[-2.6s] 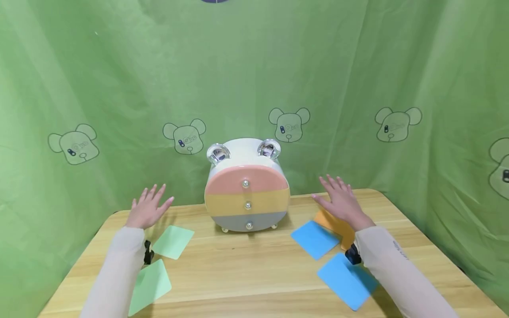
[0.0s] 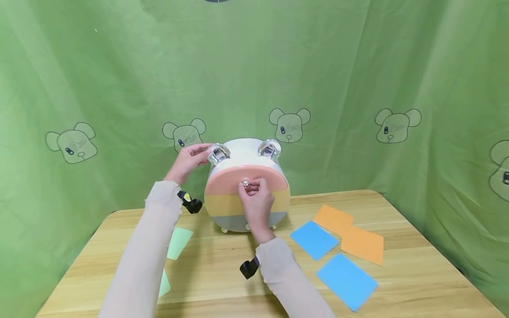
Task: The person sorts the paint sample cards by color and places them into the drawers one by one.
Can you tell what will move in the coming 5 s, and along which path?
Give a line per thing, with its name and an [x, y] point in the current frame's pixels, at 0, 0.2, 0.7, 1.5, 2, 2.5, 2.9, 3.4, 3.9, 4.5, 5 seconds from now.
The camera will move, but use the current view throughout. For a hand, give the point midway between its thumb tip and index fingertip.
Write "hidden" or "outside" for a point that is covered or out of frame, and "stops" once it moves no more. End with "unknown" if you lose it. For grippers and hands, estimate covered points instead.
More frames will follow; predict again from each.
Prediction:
pink drawer: [247, 180] [246, 181] [246, 187] [248, 198] [249, 200] stops
right hand: [257, 183] [258, 186] [258, 196] [259, 214] [262, 221] [262, 221] [263, 225] [290, 219] [347, 226] [382, 238] [390, 241]

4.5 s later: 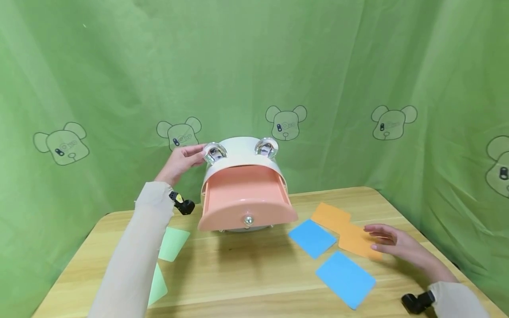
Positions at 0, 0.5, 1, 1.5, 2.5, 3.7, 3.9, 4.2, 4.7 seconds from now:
orange paint sample card: [360, 241] [360, 241] [360, 241] [360, 240] [348, 214] [260, 179] [255, 180] [259, 187] [261, 194]
right hand: [379, 235] [387, 238] [386, 240] [387, 241] [375, 215] [291, 176] [284, 177] [282, 178] [299, 182]

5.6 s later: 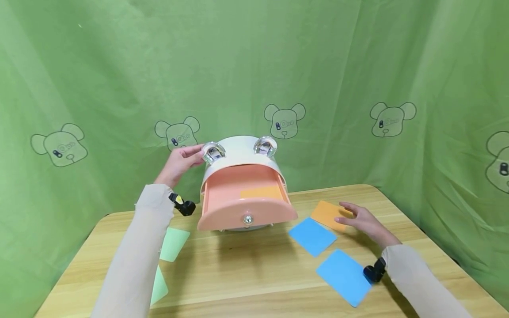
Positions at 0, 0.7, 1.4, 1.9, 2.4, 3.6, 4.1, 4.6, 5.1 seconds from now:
orange paint sample card: [330, 216] [330, 216] [330, 216] [329, 216] [330, 214] [319, 188] [286, 175] [256, 179] [244, 181]
right hand: [349, 210] [353, 218] [352, 218] [352, 218] [353, 216] [347, 186] [315, 171] [284, 175] [274, 176]

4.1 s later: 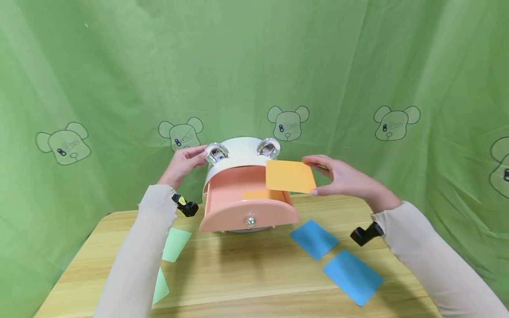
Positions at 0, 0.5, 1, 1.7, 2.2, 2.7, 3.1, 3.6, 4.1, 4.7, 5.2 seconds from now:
pink drawer: [250, 201] [250, 201] [250, 201] [250, 201] [250, 201] [250, 202] [249, 202] [250, 199] [248, 191] [247, 184] [246, 181]
orange paint sample card: [290, 177] [260, 180] [247, 182] [248, 194] [248, 194] [248, 194] [248, 194] [248, 194] hidden hidden hidden
right hand: [318, 174] [288, 176] [277, 178] [282, 178] [264, 219] [262, 224] [261, 223] [262, 216] [260, 202] [257, 192] [257, 186]

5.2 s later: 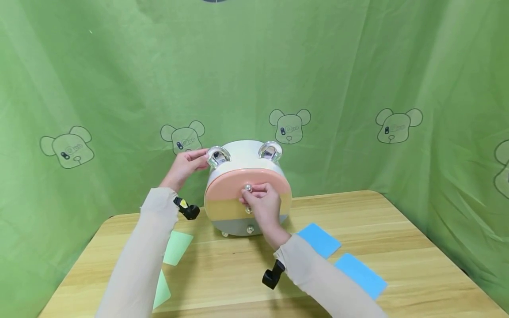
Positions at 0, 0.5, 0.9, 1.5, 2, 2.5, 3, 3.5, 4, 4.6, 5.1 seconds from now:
yellow drawer: [247, 208] [247, 208] [247, 208] [248, 207] [248, 207] [248, 209] [248, 214] [249, 218] [250, 221] stops
right hand: [258, 189] [258, 188] [263, 205] [260, 210] [260, 209] [260, 214] [261, 225] [262, 234] [262, 240] [264, 245] [266, 246]

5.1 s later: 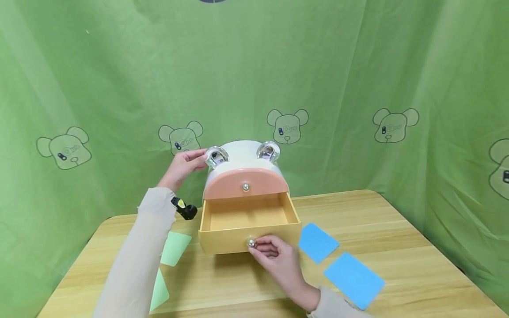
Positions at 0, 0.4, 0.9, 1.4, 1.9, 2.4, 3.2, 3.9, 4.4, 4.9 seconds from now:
right hand: [265, 246] [289, 253] [324, 242] [337, 240] [338, 248] [338, 250] [337, 251] [336, 250] [338, 247] [341, 244]

